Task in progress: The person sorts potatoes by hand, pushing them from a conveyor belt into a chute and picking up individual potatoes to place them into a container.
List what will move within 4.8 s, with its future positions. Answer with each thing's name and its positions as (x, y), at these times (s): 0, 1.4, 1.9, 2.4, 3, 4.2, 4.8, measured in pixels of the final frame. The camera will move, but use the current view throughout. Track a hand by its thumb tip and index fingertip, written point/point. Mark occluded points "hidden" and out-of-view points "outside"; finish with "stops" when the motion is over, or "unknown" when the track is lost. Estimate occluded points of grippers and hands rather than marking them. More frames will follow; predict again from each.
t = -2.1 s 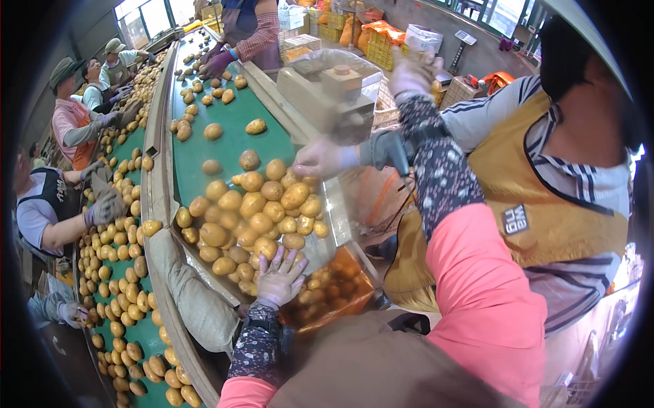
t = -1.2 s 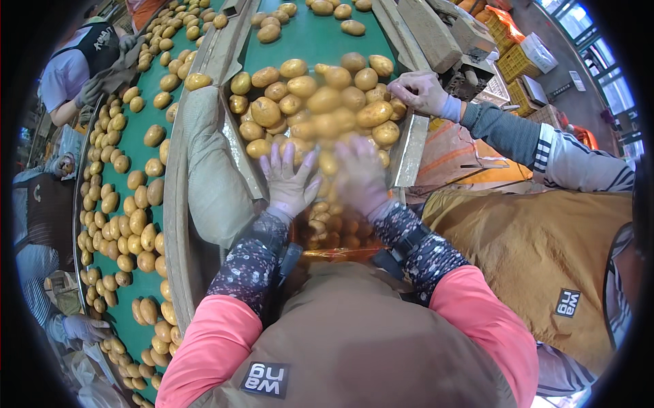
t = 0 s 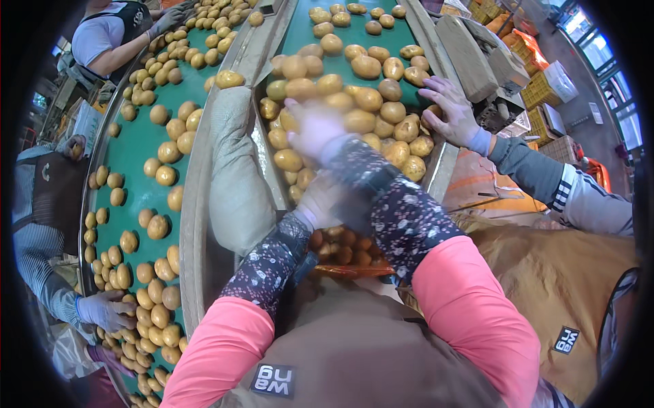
yellow potato: (290, 119) (477, 59) hidden hidden hidden hidden hidden
left hand: (351, 209)/(359, 179) (355, 195)/(366, 172) (353, 199)/(362, 176) (347, 210)/(351, 185) (348, 208)/(350, 178) (357, 195)/(374, 182) (358, 196)/(375, 184)
right hand: (292, 128)/(291, 103) (448, 71)/(460, 39) (466, 86)/(473, 59) (352, 177)/(353, 156) (370, 134)/(372, 108) (424, 108)/(417, 84) (367, 113)/(366, 92)

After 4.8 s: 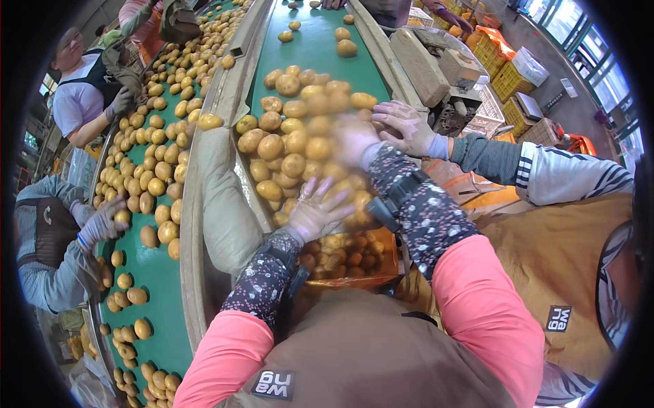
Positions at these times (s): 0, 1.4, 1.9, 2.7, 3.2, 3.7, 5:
left hand: (338, 220)/(351, 207) (335, 219)/(345, 202) (342, 212)/(349, 195) (343, 214)/(350, 197) (316, 207)/(308, 183) (328, 227)/(328, 215) (320, 247)/(327, 230)
right hand: (334, 147)/(332, 127) (332, 122)/(323, 108) (326, 128)/(323, 111) (350, 149)/(339, 122) (335, 207)/(329, 180) (314, 184)/(310, 151) (286, 188)/(280, 166)

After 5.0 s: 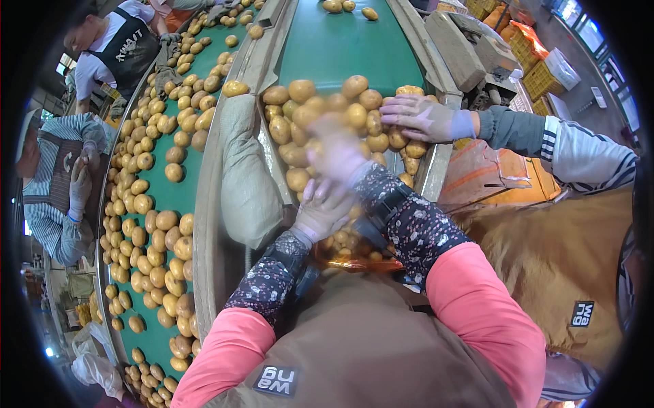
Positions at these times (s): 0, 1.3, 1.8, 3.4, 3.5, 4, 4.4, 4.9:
left hand: (341, 216)/(352, 198) (357, 208)/(368, 177) (355, 211)/(362, 182) (358, 200)/(371, 181) (361, 198)/(374, 179) (353, 206)/(367, 184) (359, 204)/(370, 172) (356, 211)/(365, 181)
right hand: (311, 148)/(307, 125) (568, 69)/(586, 53) (391, 134)/(385, 106) (552, 63)/(556, 51) (486, 63)/(488, 42) (338, 139)/(331, 123) (380, 107)/(352, 128) (375, 180)/(378, 164)

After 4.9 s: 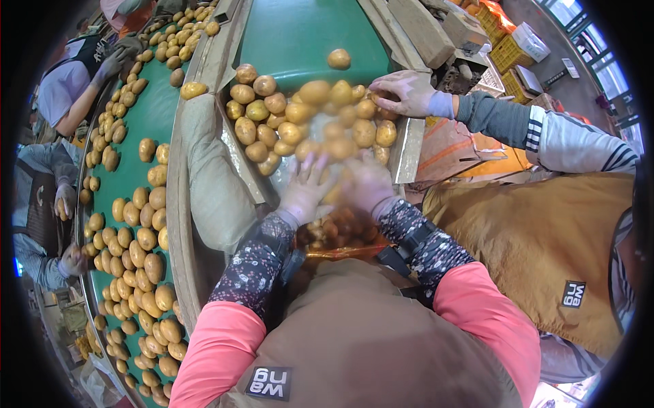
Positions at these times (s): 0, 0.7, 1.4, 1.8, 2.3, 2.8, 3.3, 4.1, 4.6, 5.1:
yellow potato: hidden hidden hidden hidden hidden (261, 105) outside hidden hidden hidden
left hand: (330, 207)/(336, 175) (331, 201)/(338, 171) (327, 206)/(341, 186) (330, 207)/(343, 188) (328, 199)/(337, 179) (333, 191)/(336, 178) (338, 203)/(359, 181) (337, 206)/(350, 184) (323, 181)/(318, 160) (324, 213)/(326, 193)
right hand: (347, 174)/(348, 156) (353, 146)/(357, 122) (382, 101)/(371, 84) (338, 147)/(331, 132) (276, 119)/(275, 100) (263, 139)/(254, 124) outside (340, 154)/(333, 124) (331, 166)/(327, 140) (283, 155)/(267, 132)

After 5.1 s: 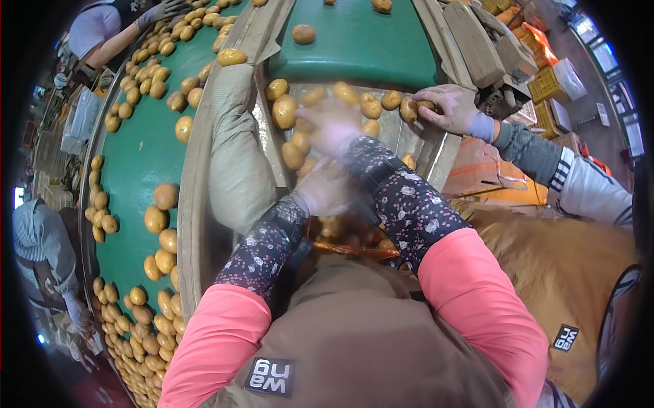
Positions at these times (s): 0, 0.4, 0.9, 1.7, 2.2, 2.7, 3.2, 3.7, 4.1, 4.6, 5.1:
large oblong yellow potato: hidden hidden hidden outside outside outside outside (401, 61) (479, 150) (519, 167) hidden
left hand: (343, 205)/(349, 185) (347, 195)/(352, 174) (349, 184)/(353, 161) (343, 198)/(337, 175) (352, 182)/(352, 159) (346, 165)/(330, 133) (344, 188)/(353, 171) (345, 191)/(343, 180) (359, 189)/(375, 174) (364, 187)/(381, 170) (357, 183)/(371, 161)
right hand: (312, 137)/(300, 111) (346, 148)/(351, 134) (368, 145)/(375, 110) (289, 128)/(283, 104) (288, 122)/(290, 111) (346, 133)/(358, 121) (329, 122)/(323, 99) (316, 136)/(306, 125) (486, 130)/(450, 116) (513, 169)/(505, 161) (386, 152)/(398, 120)

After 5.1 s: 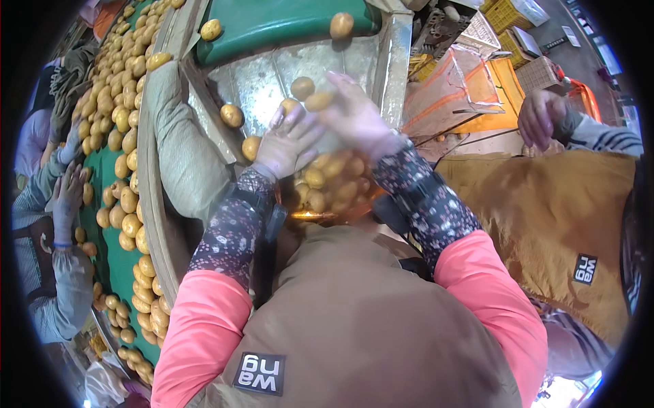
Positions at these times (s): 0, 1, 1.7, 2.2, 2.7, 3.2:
empty orange mesh bag on wire stand: hidden hidden hidden hidden (430, 314) (497, 280)
left hand: (312, 150)/(320, 124) (316, 153)/(325, 138) (321, 162)/(340, 155) (339, 138)/(360, 127) (337, 137)/(356, 124) (334, 129)/(350, 114)
right hand: (328, 109)/(331, 72) (316, 115)/(306, 93) (378, 275)/(370, 259) (263, 191)/(255, 189) (361, 238)/(360, 234) (466, 294)/(483, 290)

